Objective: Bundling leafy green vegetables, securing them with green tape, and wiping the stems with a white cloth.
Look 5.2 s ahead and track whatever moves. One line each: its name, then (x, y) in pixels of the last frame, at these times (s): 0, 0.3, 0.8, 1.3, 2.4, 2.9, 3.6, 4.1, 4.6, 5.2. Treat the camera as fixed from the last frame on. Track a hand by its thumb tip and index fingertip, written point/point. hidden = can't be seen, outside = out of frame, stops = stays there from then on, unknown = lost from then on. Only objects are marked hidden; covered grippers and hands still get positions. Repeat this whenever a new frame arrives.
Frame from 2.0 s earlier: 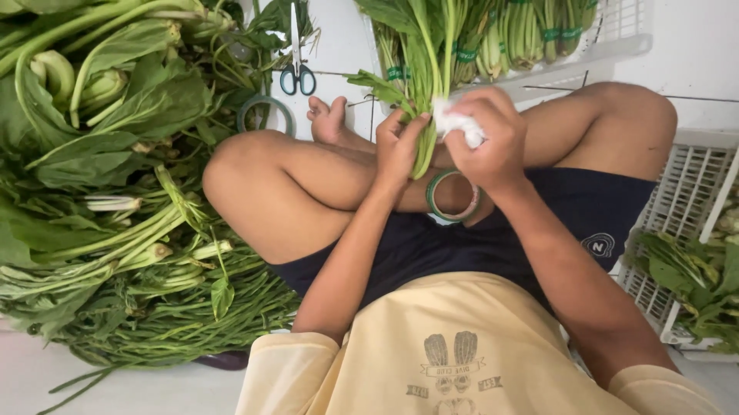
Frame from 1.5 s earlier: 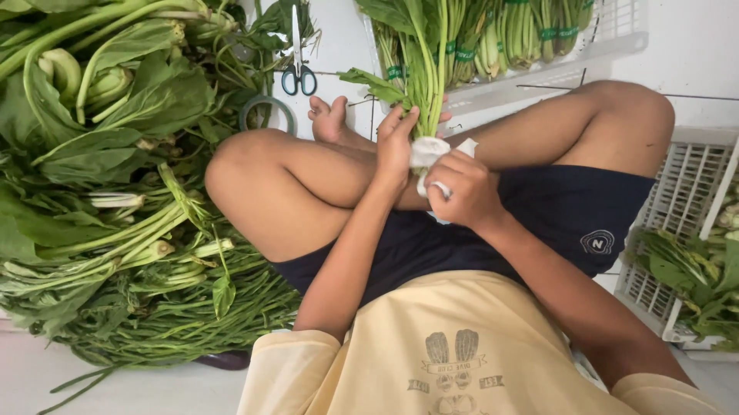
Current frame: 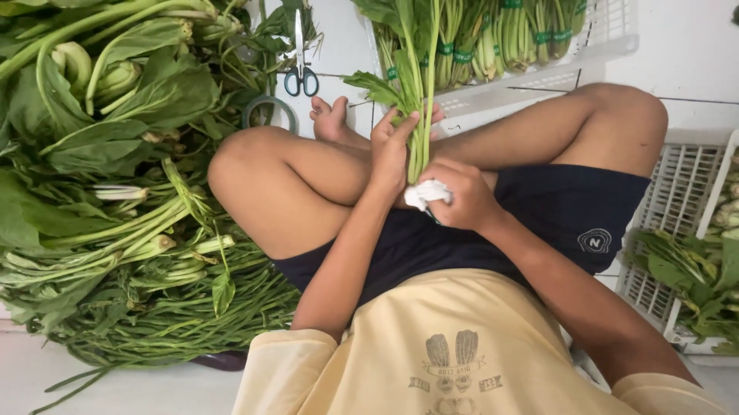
bunch of leafy greens: (416, 69) (408, 66) (398, 47) (407, 50) (412, 56) (415, 58) (411, 59) (410, 67) (409, 67) (407, 58)
white cloth: (427, 194) (459, 128) (406, 55) (441, 46) (449, 64) (450, 73) (420, 155) (422, 134) (428, 156) (439, 168)
left hand: (415, 116)/(420, 104) (419, 103)/(419, 111) (400, 101)/(414, 113) (400, 96)/(417, 104) (408, 98)/(422, 109) (409, 99)/(426, 113) (406, 92)/(418, 105) (397, 107)/(402, 117) (402, 96)/(418, 96) (414, 99)/(421, 96)
right hand: (426, 189)/(416, 185) (440, 138)/(457, 107) (407, 75)/(406, 24) (451, 63)/(450, 39) (445, 56)/(451, 54) (440, 76)/(444, 68) (412, 157)/(410, 134) (418, 143)/(420, 116) (430, 157)/(418, 147) (446, 154)/(431, 149)

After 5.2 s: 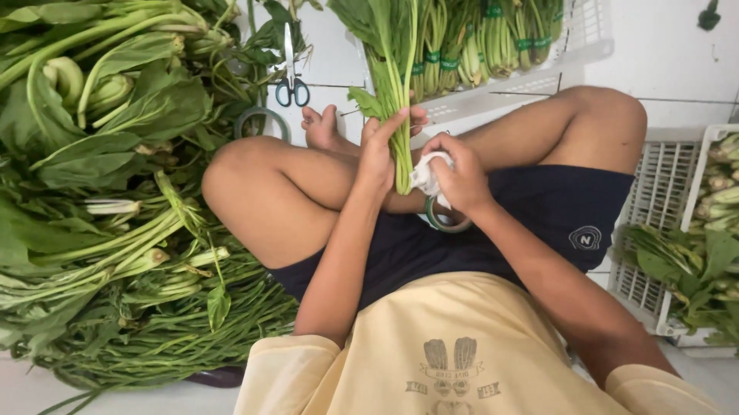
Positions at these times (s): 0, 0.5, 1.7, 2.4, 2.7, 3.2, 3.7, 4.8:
bunch of leafy greens: (395, 69) (391, 71) (451, 57) (422, 58) (424, 59) (414, 38) (420, 47) (411, 27)
white cloth: (431, 175) (437, 194) (470, 177) (442, 166) (468, 150) (419, 85) (445, 100) (421, 71)
left hand: (403, 109)/(410, 105) (405, 107)/(416, 98) (461, 65)/(464, 36) (402, 46)/(444, 35) (418, 49)/(443, 37) (416, 55)/(427, 50) (413, 48)/(432, 44) (405, 52)/(419, 39)
right hand: (437, 161)/(422, 157) (424, 165)/(410, 159) (467, 172)/(474, 136) (442, 154)/(441, 130) (472, 141)/(471, 124) (426, 114)/(417, 85) (447, 98)/(447, 81) (415, 96)/(422, 58)

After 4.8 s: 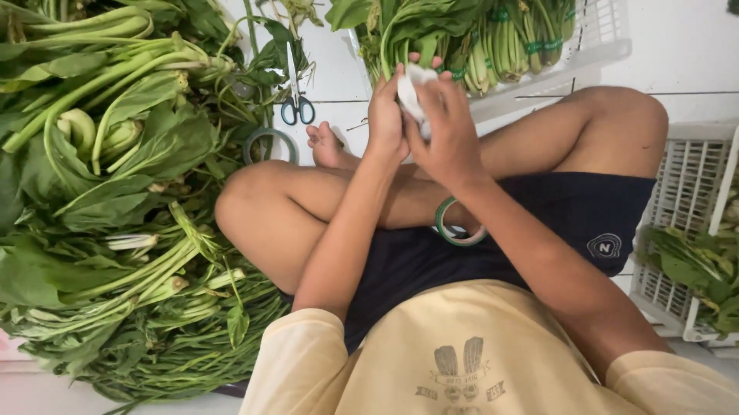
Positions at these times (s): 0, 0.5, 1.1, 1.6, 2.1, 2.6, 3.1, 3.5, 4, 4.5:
bunch of leafy greens: (404, 48) (409, 62) (401, 65) (402, 65) (401, 75) (408, 76) (388, 69) (379, 73) (386, 74) (381, 66)
white cloth: (415, 95) (425, 128) (427, 140) (446, 156) (441, 189) (443, 185) (443, 127) (413, 167) (441, 125) (434, 161)
left hand: (400, 73)/(413, 60) (408, 71)/(425, 58) (401, 67)/(416, 54) (395, 65)/(412, 55) (406, 72)/(414, 84) (423, 87)/(448, 113) (389, 82)/(410, 99) (377, 84)/(396, 98) (365, 82)/(405, 98) (353, 86)/(405, 94)
right hand: (410, 118)/(415, 82) (422, 135)/(438, 106) (433, 158)/(430, 130) (447, 159)/(451, 146) (442, 172)/(432, 158) (440, 169)/(435, 154) (447, 161)/(462, 96) (418, 189)/(414, 162) (423, 141)/(437, 100) (432, 140)/(452, 145)

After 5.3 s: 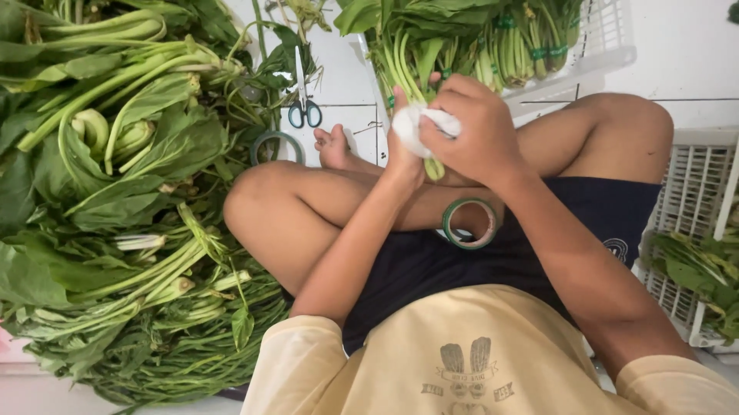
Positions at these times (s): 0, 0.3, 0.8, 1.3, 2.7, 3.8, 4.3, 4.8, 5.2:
bunch of leafy greens: (409, 67) (409, 63) (404, 65) (405, 55) (399, 39) (399, 65) (408, 69) (409, 80) (415, 81)
white cloth: (420, 127) (423, 109) (442, 129) (429, 135) (402, 62) (430, 179) (467, 154) (473, 144) (473, 144)
left hand: (398, 93)/(434, 85) (406, 85)/(443, 77) (397, 86)/(431, 83) (396, 81)/(423, 83) (389, 85)/(424, 91) (379, 77)/(416, 93) (403, 79)/(425, 68) (419, 90)/(403, 91) (428, 108)/(417, 90)
right hand: (425, 122)/(433, 116) (428, 127)/(418, 101) (451, 135)/(451, 112) (428, 147)/(426, 133) (405, 70)/(406, 51) (426, 175)/(427, 171) (458, 168)/(467, 143) (433, 180)/(431, 170) (416, 182)/(419, 172)

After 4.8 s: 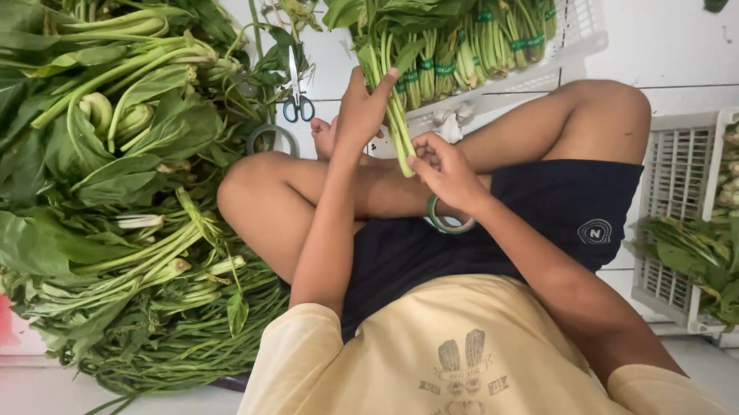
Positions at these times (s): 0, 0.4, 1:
left hand: (392, 73)/(379, 78) (404, 92)/(393, 76) (398, 70)/(395, 58)
right hand: (412, 162)/(410, 153) (395, 164)/(398, 155) (419, 158)/(414, 142)

